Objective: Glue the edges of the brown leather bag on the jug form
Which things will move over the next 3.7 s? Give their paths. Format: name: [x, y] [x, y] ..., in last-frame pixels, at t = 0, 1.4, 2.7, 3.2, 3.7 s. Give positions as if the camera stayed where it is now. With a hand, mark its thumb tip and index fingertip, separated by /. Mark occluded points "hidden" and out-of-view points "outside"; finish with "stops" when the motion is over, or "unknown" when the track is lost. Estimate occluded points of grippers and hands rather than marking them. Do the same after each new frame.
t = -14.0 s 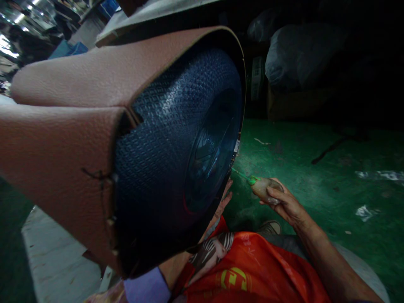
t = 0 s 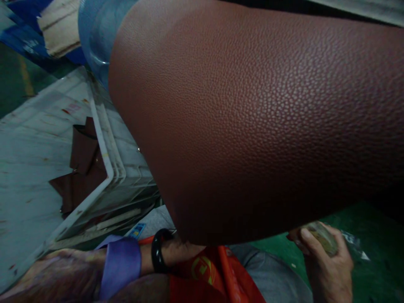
glue squeeze bottle with green nozzle: [318, 238] [315, 242] [317, 244] [292, 248] hidden
blue plastic water jug: [100, 38] [97, 44] hidden [96, 47] [97, 46]
right hand: [300, 228]/[310, 227] [298, 234]/[307, 231] [294, 227]/[308, 228] [276, 235]/[285, 234] unknown

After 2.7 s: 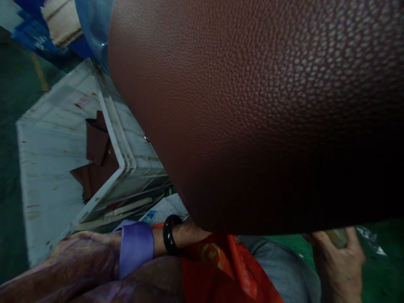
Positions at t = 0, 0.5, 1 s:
glue squeeze bottle with green nozzle: [333, 237] [304, 239] hidden
right hand: [307, 218]/[323, 220] [286, 226]/[296, 225] unknown

